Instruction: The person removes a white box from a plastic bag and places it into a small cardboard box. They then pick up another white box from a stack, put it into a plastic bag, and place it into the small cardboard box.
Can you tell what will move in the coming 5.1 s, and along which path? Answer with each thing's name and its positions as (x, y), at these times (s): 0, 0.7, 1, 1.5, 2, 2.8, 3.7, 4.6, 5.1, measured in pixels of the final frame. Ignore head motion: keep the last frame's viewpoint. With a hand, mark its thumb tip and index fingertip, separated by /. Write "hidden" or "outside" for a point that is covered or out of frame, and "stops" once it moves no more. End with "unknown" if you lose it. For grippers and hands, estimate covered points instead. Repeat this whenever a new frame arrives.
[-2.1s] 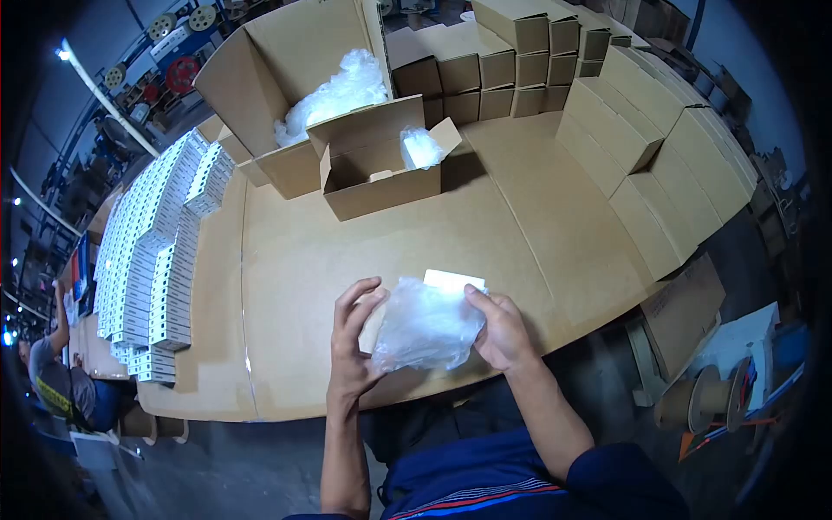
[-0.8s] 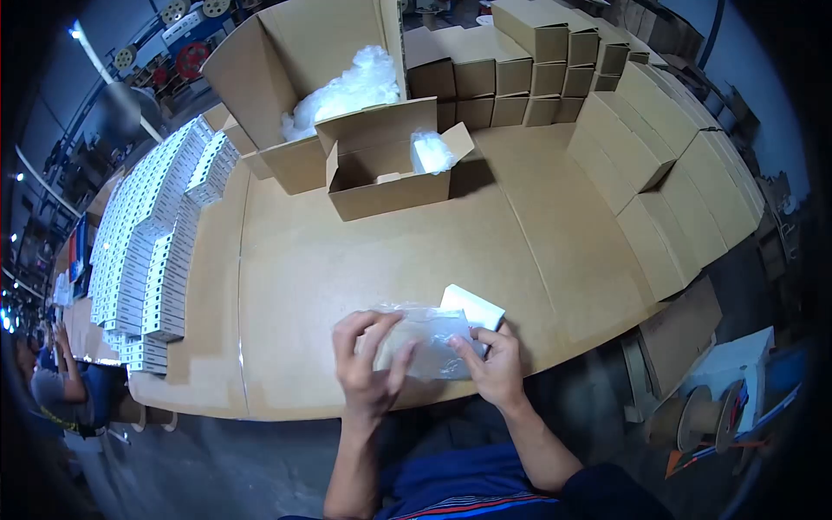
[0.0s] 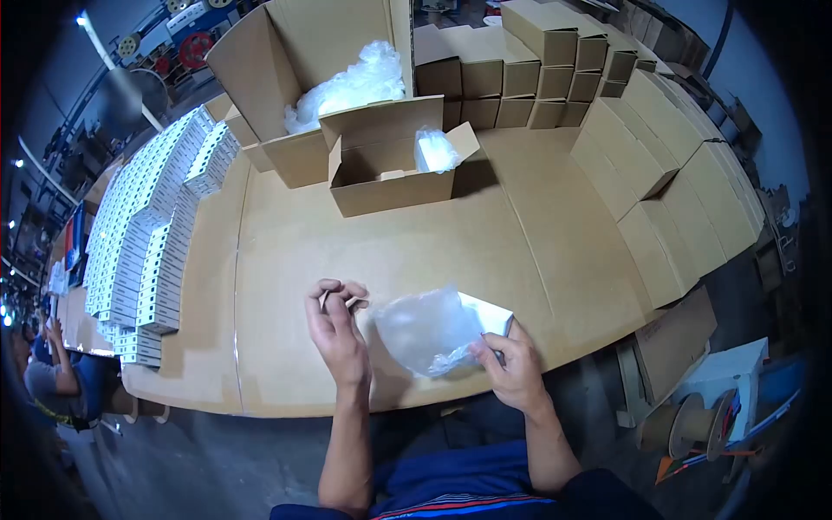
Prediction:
small white box with logo: (476, 330) (518, 274) (462, 296) (423, 307) (423, 317) (421, 332) (425, 325) (436, 333) (419, 331)
clear plastic bag: (426, 333) (435, 350) (432, 351) (435, 348) (432, 346) (418, 328) (420, 323) (427, 328) (410, 333)
left hand: (340, 293)/(329, 279) (442, 365)/(424, 341) (443, 363)/(426, 336) (440, 360)/(422, 332) (392, 333)/(410, 322) (372, 332)/(388, 305) (383, 314)/(404, 316) (421, 346)/(422, 325) (410, 342)/(396, 324)
right hand: (470, 347)/(475, 345) (531, 296)/(562, 242) (482, 312)/(487, 276) (476, 298)/(441, 289) (469, 306)/(440, 288) (459, 325)/(460, 310) (460, 335)/(460, 327) (445, 342)/(440, 320) (444, 341)/(438, 320)

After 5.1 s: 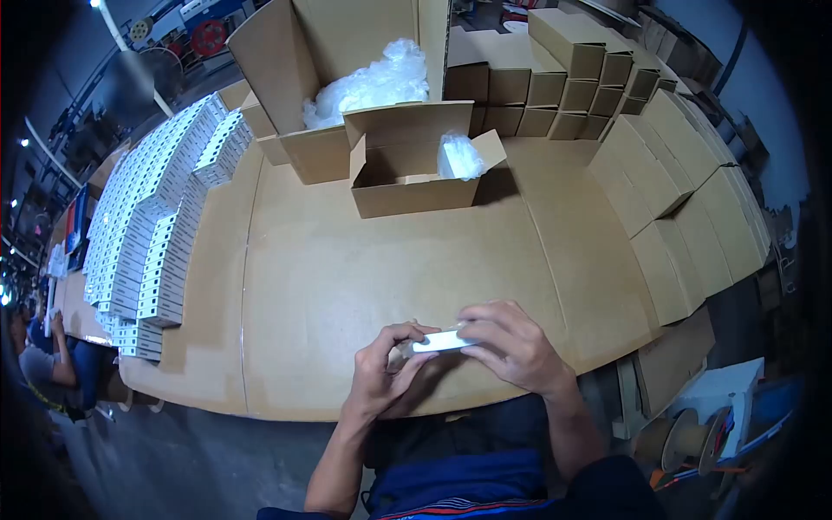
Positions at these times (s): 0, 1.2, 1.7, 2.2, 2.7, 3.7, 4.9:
small white box with logo: (442, 342) (447, 149) (445, 160) stops
clear plastic bag: (433, 343) (444, 148) (443, 158) stops
small white box with logo: hidden hidden hidden hidden (152, 201) (266, 141) (376, 60)
left hand: (431, 353)/(420, 334) (372, 233)/(361, 183) (368, 227)/(359, 185) (257, 236)/(238, 202) (150, 217)/(136, 193) (255, 186)/(244, 165) (345, 58)/(336, 64)
right hand: (468, 353)/(465, 333) (445, 163)/(451, 155) (441, 172)/(446, 169) (362, 180)/(371, 141) (176, 192)/(155, 183) (280, 146)/(268, 155) (363, 81)/(374, 79)

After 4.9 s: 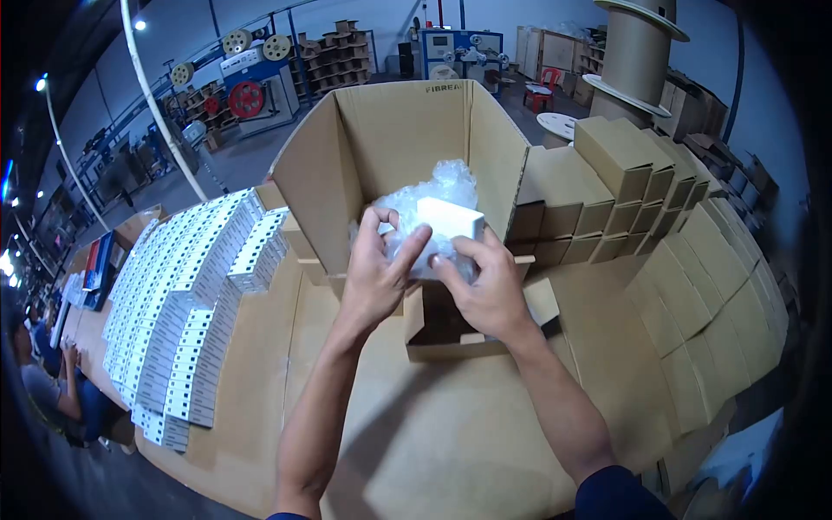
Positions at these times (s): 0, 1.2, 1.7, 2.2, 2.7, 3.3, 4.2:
small white box with logo: (449, 231) (511, 477) (527, 467) (516, 459) (523, 460) (527, 465) (521, 482)
clear plastic bag: (422, 252) (495, 515) (485, 516) (489, 503) (488, 478) (484, 480) (485, 499)
left hand: (414, 226)/(402, 226) (483, 495)/(478, 491) (481, 495)/(459, 494) (466, 495)/(447, 503) (477, 481)/(475, 475) (460, 506)/(434, 482) (467, 478)/(470, 463)
right hand: (436, 261)/(445, 253) (510, 502)/(511, 491) (513, 491)/(515, 485) (522, 472)/(513, 474) (526, 472)/(510, 453) (511, 484)/(514, 482) (520, 499)/(519, 500)

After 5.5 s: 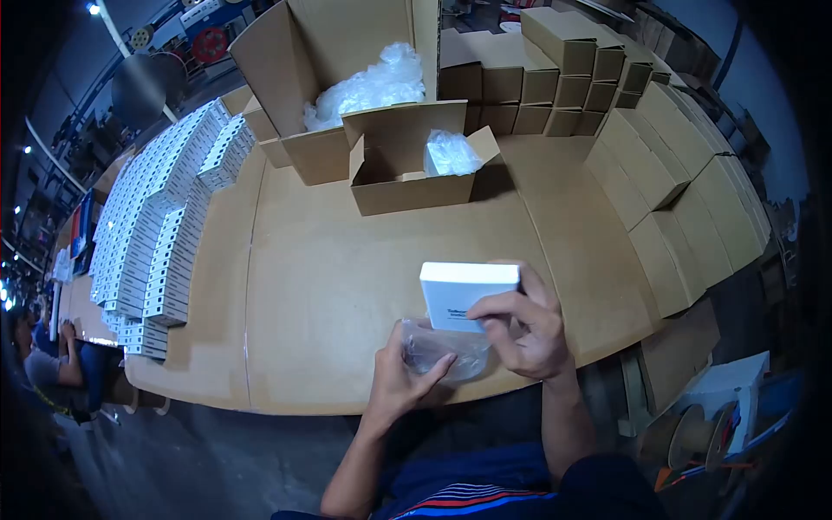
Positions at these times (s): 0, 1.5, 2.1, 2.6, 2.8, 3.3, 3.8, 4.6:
small white box with logo: (468, 296) (426, 311) (443, 325) (449, 330) (450, 336) (439, 330) (443, 331) (436, 328)
clear plastic bag: (443, 351) (434, 337) (439, 323) (440, 326) (441, 336) (434, 324) (431, 332) (425, 332)
left hand: (452, 359)/(427, 325) (393, 331)/(407, 316) (398, 331)/(404, 300) (431, 341)/(418, 303) (421, 333)/(433, 327) (397, 316)/(415, 319) (376, 319)/(397, 319) (421, 342)/(399, 319)
right hand: (470, 328)/(476, 312) (475, 302)/(470, 293) (480, 313)/(477, 304) (452, 346)/(456, 314) (454, 349)/(451, 331) (450, 352)/(445, 331) (456, 343)/(457, 319) (460, 337)/(458, 309)

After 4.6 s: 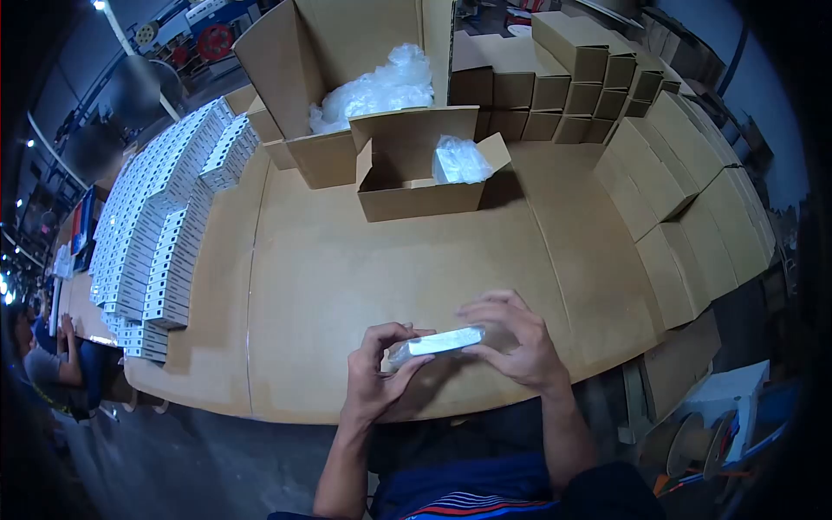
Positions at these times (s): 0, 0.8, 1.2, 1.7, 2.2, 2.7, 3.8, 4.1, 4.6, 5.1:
small white box with logo: (445, 342) (443, 138) (437, 156) (436, 164) stops
clear plastic bag: (433, 346) (438, 131) (432, 150) (432, 162) stops
small white box with logo: hidden hidden hidden hidden hidden (160, 193) (334, 110) (419, 48) (408, 48) (421, 51)
clear plastic bag: hidden hidden hidden hidden hidden hidden hidden hidden (357, 28) (349, 77)
left hand: (428, 355)/(407, 333) (410, 224)/(399, 176) (412, 220)/(411, 188) (411, 238)/(414, 191) (223, 230)/(214, 213) (157, 211)/(147, 192) (297, 112)/(290, 104) (395, 60)/(392, 51) (351, 27)/(346, 24) (331, 54)/(325, 58)
right hand: (469, 351)/(468, 324) (455, 160)/(467, 152) (437, 173)/(444, 163) (435, 178)/(444, 177) (288, 193)/(278, 157) (182, 185)/(157, 165) (342, 116)/(326, 120) (402, 69)/(402, 45) (381, 59)/(400, 42) (398, 40)/(400, 55)

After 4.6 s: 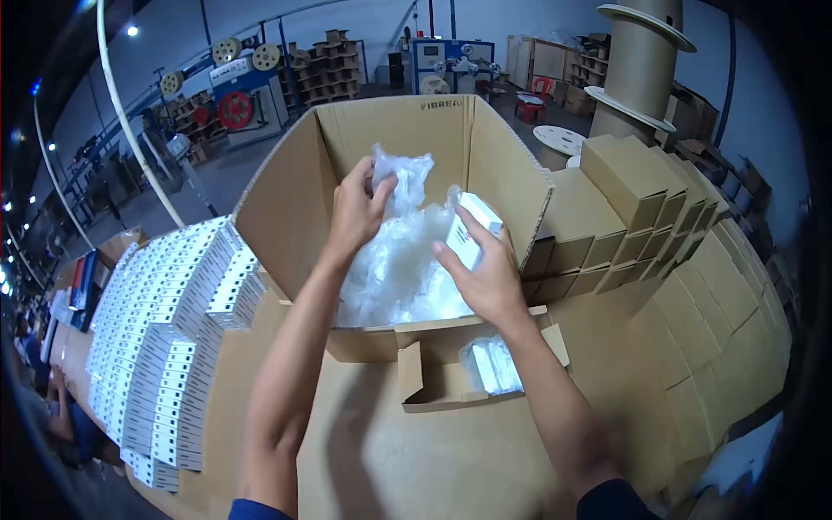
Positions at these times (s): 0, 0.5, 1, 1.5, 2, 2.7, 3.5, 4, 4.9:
small white box with logo: (472, 230) (484, 229) (499, 360) (524, 509) outside outside (571, 514) (570, 506) outside
clear plastic bag: (400, 179) (385, 239) (454, 381) outside outside outside outside (534, 513) outside
left hand: (393, 178)/(386, 170) (365, 207)/(356, 205) (425, 365)/(414, 352) outside outside outside outside/(459, 511) outside outside
right hand: (438, 248)/(459, 215) (457, 210)/(456, 228) (471, 400)/(478, 369) outside outside outside outside outside/(549, 514) outside

